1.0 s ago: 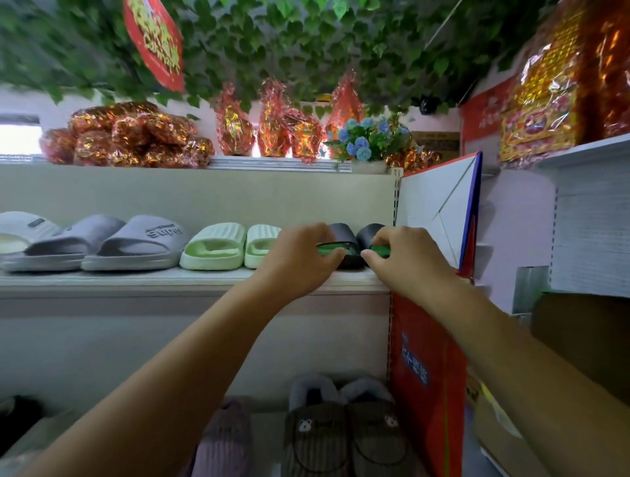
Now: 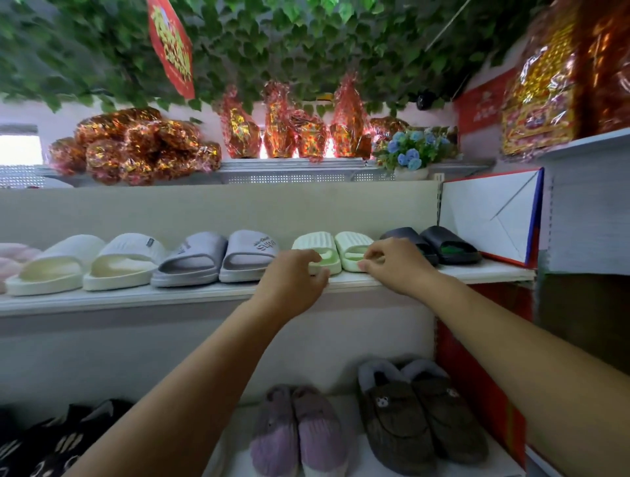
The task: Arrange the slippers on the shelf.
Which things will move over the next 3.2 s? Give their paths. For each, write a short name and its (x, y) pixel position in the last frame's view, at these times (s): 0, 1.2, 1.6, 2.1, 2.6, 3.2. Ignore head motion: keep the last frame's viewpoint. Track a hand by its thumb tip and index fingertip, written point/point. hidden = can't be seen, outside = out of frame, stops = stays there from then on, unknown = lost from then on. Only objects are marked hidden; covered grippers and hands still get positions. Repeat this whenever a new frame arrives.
cream slipper: (125, 262) (125, 262) (125, 262) (125, 262) (130, 261) (148, 258)
left hand: (324, 266)/(317, 259) (185, 284)/(166, 272) (3, 381)/outside outside (17, 289)/(35, 277) (39, 284)/(17, 307)
right hand: (357, 262)/(364, 263) (241, 278)/(256, 269) (134, 348)/(160, 312) (29, 358)/(72, 325) (76, 282)/(100, 275) (94, 277)/(107, 286)

